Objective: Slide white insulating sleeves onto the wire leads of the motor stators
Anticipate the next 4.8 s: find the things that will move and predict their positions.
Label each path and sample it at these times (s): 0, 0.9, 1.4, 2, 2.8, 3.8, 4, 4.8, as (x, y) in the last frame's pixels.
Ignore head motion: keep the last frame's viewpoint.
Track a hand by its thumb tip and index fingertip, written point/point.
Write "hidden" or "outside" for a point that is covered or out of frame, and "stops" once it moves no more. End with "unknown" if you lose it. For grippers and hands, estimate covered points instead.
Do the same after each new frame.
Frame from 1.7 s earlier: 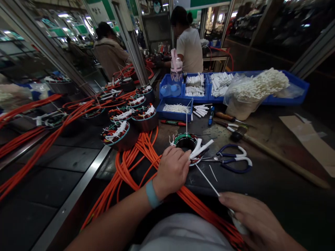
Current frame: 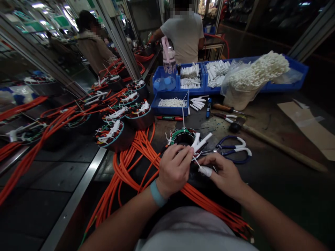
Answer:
white cable tie: (197, 161) (191, 154) (193, 159) (185, 140) (175, 120) stops
white cable tie: hidden hidden hidden hidden hidden hidden (226, 120) (211, 174)
left hand: (188, 160)/(196, 150) (186, 161)/(195, 150) (189, 161)/(186, 159) (190, 166)/(187, 155) (187, 163)/(189, 155) (192, 158)/(195, 148) (191, 158)/(192, 138) (199, 164)/(189, 136)
right hand: (201, 169)/(203, 166) (195, 166)/(199, 167) (190, 151)/(189, 154) (188, 144)/(190, 147) (201, 166)/(203, 176) (266, 77)/(268, 74) (246, 138)/(243, 131) (244, 211)/(235, 211)

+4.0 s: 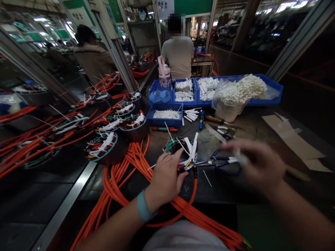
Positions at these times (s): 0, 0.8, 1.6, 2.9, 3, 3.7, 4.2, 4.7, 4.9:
white cable tie: (217, 135) (204, 190) (204, 190) (192, 172) (192, 172) (193, 172) (190, 166) (196, 164) (192, 172)
left hand: (185, 172)/(186, 152) (194, 178)/(183, 150) (194, 178)/(183, 150) (188, 173)/(192, 164) (188, 173)/(192, 164) (189, 173)/(192, 164) (186, 174)/(189, 162) (187, 173)/(186, 165) (187, 172)/(185, 166)
right hand: (235, 152)/(232, 146) (236, 229)/(227, 229) (234, 233)/(223, 226) (198, 180)/(197, 176) (198, 181)/(198, 177) (198, 178)/(198, 175) (191, 178)/(198, 181) (194, 168)/(186, 163) (186, 161)/(188, 163)

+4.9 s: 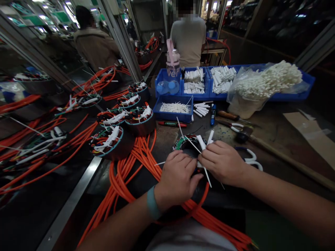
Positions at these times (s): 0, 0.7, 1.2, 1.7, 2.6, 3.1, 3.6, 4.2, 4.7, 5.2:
motor stator with sleeved leads and orange cable: (189, 152) (190, 156) (188, 165) (190, 161) (187, 165) (182, 159) (180, 164) (186, 164) (186, 167) (186, 168)
white insulating sleeve: hidden hidden hidden hidden hidden hidden hidden (217, 170) (199, 177) (199, 179)
left hand: (202, 175)/(199, 168) (194, 183)/(200, 168) (194, 188)/(200, 168) (202, 181)/(200, 176) (200, 185)/(197, 179) (199, 185)/(196, 177) (201, 193)/(194, 167) (203, 191)/(195, 177) (201, 192)/(191, 179) (204, 195)/(196, 180)
right hand: (201, 163)/(202, 164) (200, 207)/(190, 195) (223, 184)/(217, 174) (210, 164)/(201, 168) (206, 172)/(201, 176) (205, 116)/(201, 117) (209, 107)/(207, 106) (233, 173)/(224, 171) (209, 190)/(197, 190) (214, 189)/(199, 180)

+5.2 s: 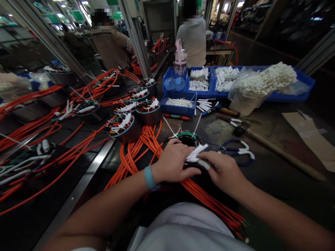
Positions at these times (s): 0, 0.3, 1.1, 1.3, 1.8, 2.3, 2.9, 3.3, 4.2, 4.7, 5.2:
motor stator with sleeved leads and orange cable: (186, 146) (186, 145) (187, 145) (184, 140) (184, 140) (188, 140) (187, 141) (188, 141) (189, 142) stops
left hand: (199, 166)/(194, 157) (195, 155)/(193, 159) (199, 159)/(194, 155) (188, 155)/(185, 154) (187, 154)/(190, 151) (194, 155)/(193, 152) (195, 155)/(194, 151) (195, 155)/(197, 150) stops
right hand: (208, 162)/(196, 155) (214, 156)/(196, 149) (206, 151)/(199, 152) (198, 148)/(195, 152) (201, 143)/(196, 144) (209, 151)/(200, 152) (203, 152)/(198, 150) (203, 144)/(200, 145) (208, 151)/(199, 144) (267, 95)/(262, 92) (266, 157)/(263, 153)

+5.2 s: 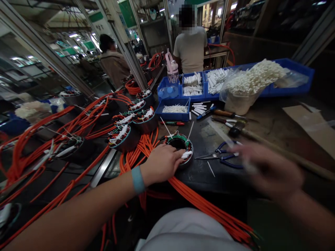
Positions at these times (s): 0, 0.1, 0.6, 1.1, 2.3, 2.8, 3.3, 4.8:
wooden-handled mallet: (270, 146) (270, 146) (270, 146) (270, 146) (270, 146) (270, 146) (270, 146) (233, 201)
white cable tie: (222, 135) (201, 180) (194, 183) (188, 159) (175, 142) (183, 147) hidden hidden
left hand: (182, 160)/(185, 154) (182, 160)/(184, 155) (182, 160)/(183, 157) (181, 159)/(188, 154) (180, 159)/(187, 154) (181, 160)/(181, 158) (181, 160)/(178, 161) (181, 170)/(179, 161)
right hand: (244, 158)/(238, 155) (229, 207)/(216, 206) (213, 218)/(204, 217) (185, 167)/(191, 162) (185, 161)/(190, 162) (183, 143)/(185, 144) (179, 150)/(183, 151) (205, 188)/(203, 183)

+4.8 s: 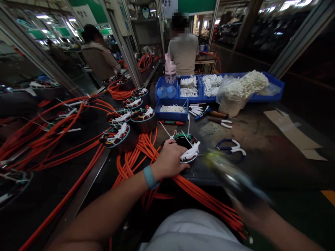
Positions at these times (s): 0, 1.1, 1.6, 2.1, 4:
motor stator with sleeved leads and orange cable: (185, 149) (183, 143) (183, 141) (183, 144) (181, 145)
wooden-handled mallet: (241, 188) (233, 143) (239, 139) stops
left hand: (189, 166)/(187, 157) (188, 155)/(192, 146) (185, 154)/(191, 143) (186, 158)/(187, 142) (190, 159)/(186, 157)
right hand: (215, 180)/(211, 177) (226, 142)/(226, 143) (247, 90)/(248, 90) unknown

